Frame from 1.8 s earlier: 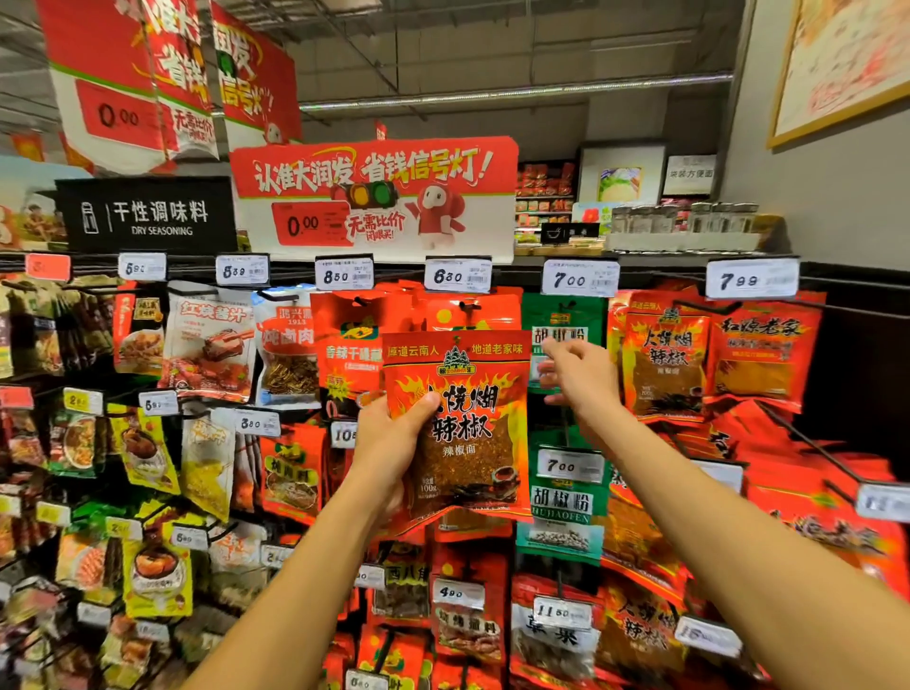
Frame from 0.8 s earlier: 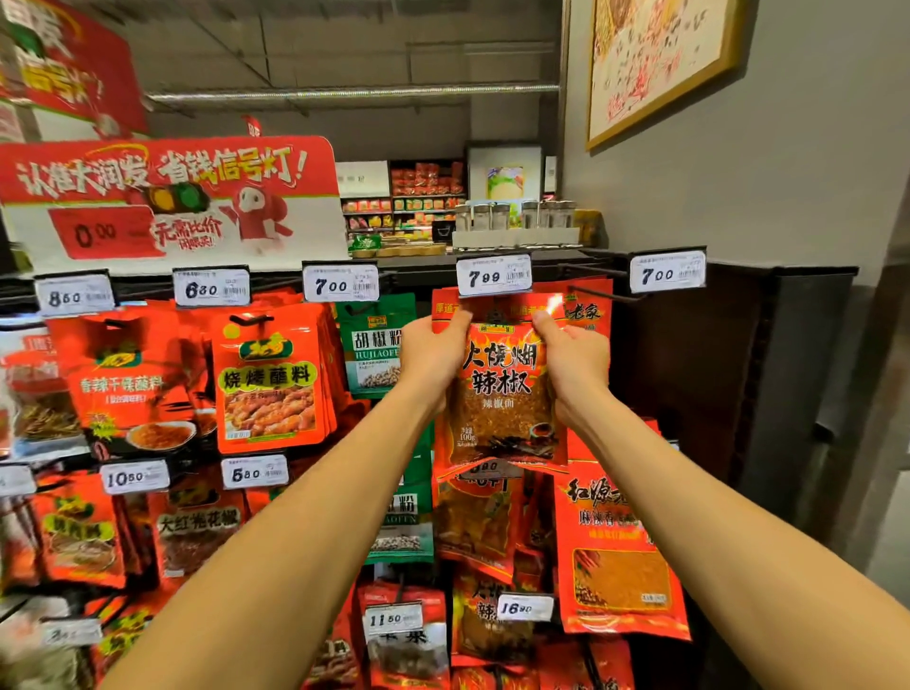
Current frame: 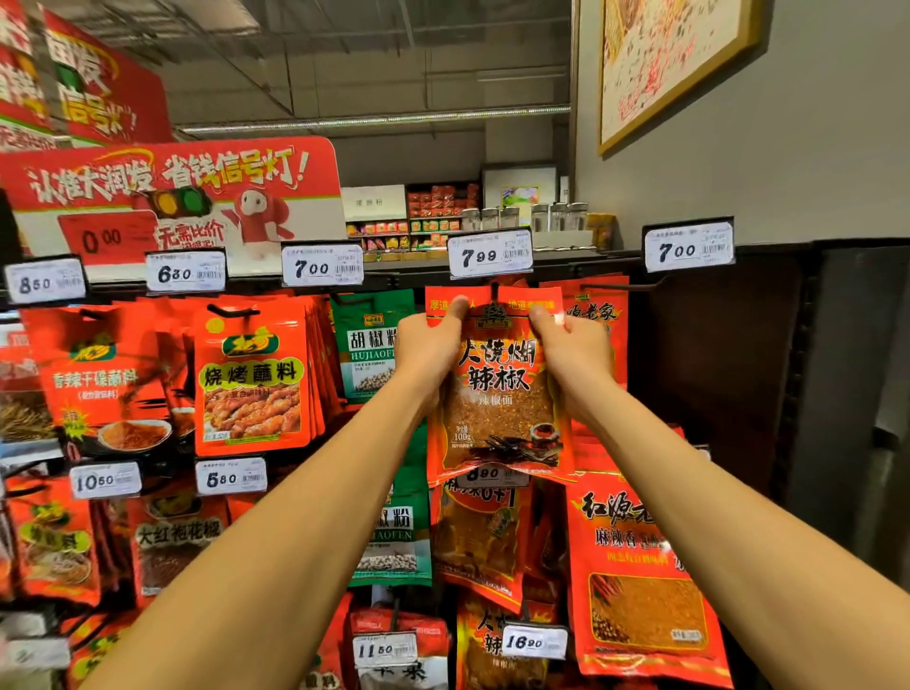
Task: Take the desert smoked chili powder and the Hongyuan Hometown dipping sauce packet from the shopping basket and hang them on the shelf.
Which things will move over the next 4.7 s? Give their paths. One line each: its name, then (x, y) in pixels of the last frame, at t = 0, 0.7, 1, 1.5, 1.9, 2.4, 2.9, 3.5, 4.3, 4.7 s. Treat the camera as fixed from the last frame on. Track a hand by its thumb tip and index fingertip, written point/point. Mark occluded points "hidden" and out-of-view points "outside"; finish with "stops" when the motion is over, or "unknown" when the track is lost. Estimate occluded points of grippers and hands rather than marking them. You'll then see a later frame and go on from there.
smoked chili powder packet: (496, 384) (489, 355) stops
left hand: (462, 303)/(457, 335) (457, 332)/(454, 353) (452, 338)/(433, 343) (364, 488)/(379, 495) outside outside outside outside outside outside
right hand: (530, 312)/(534, 344) (516, 326)/(538, 335) (522, 336)/(534, 349) (529, 491)/(520, 501) outside outside outside outside outside outside

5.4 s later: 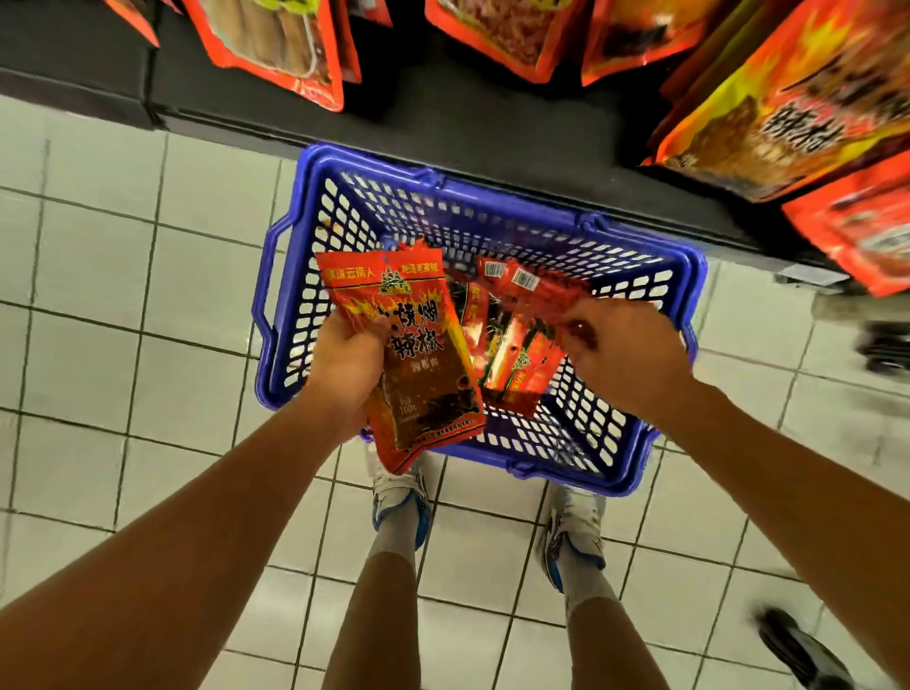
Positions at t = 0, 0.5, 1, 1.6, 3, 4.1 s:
smoked chili powder packet: (407, 353) (450, 388) hidden hidden hidden hidden
red Hongyuan dipping sauce packet: (540, 294) (624, 354) hidden hidden hidden hidden
left hand: (385, 312)/(394, 299) (549, 329)/(536, 290) unknown
right hand: (566, 333)/(560, 320) (601, 623)/(582, 465) unknown

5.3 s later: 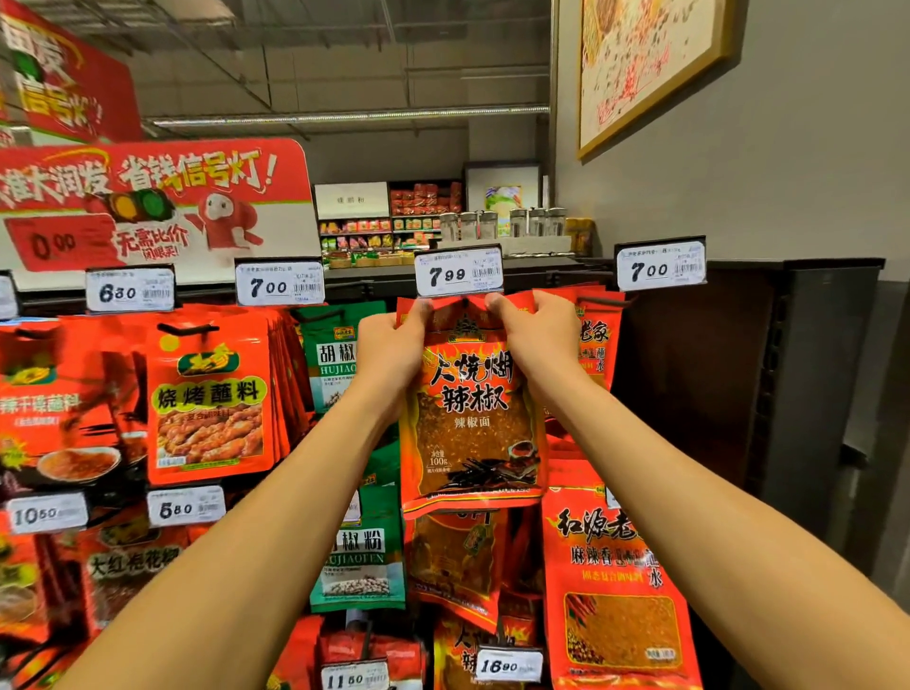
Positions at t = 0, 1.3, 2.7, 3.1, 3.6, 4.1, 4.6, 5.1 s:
smoked chili powder packet: (468, 403) (467, 374) hidden hidden hidden hidden hidden hidden
left hand: (426, 297)/(430, 328) (428, 339)/(424, 354) outside outside outside outside outside outside
right hand: (489, 290)/(514, 322) (491, 327)/(509, 333) outside outside outside outside outside outside

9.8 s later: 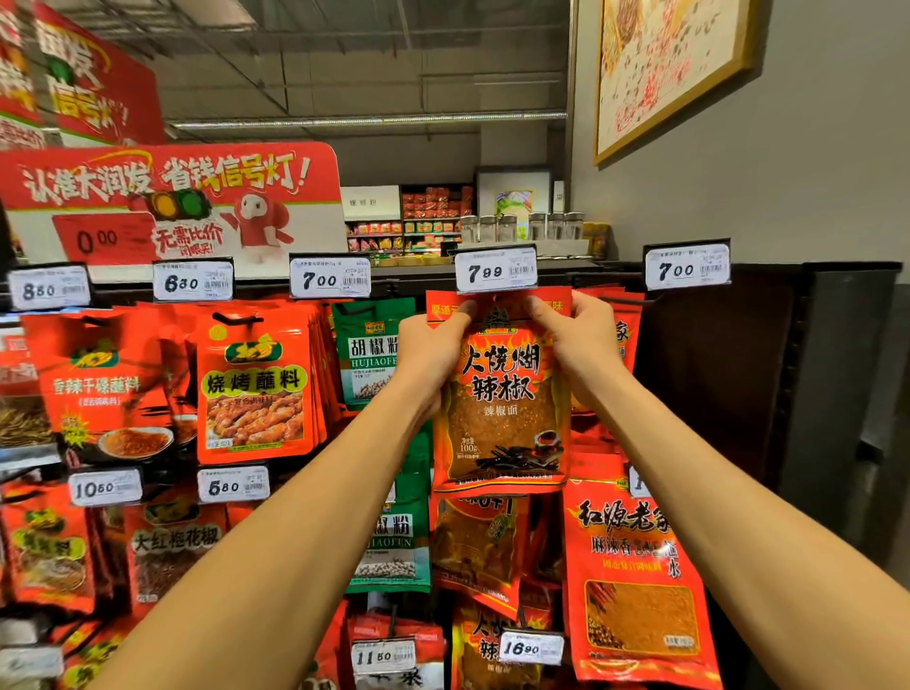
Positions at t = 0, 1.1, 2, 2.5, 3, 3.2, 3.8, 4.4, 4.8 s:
smoked chili powder packet: (500, 391) (489, 374) hidden hidden hidden hidden hidden hidden hidden
left hand: (475, 308)/(473, 327) (450, 324)/(442, 329) outside unknown
right hand: (518, 299)/(528, 314) (539, 319)/(536, 326) outside unknown

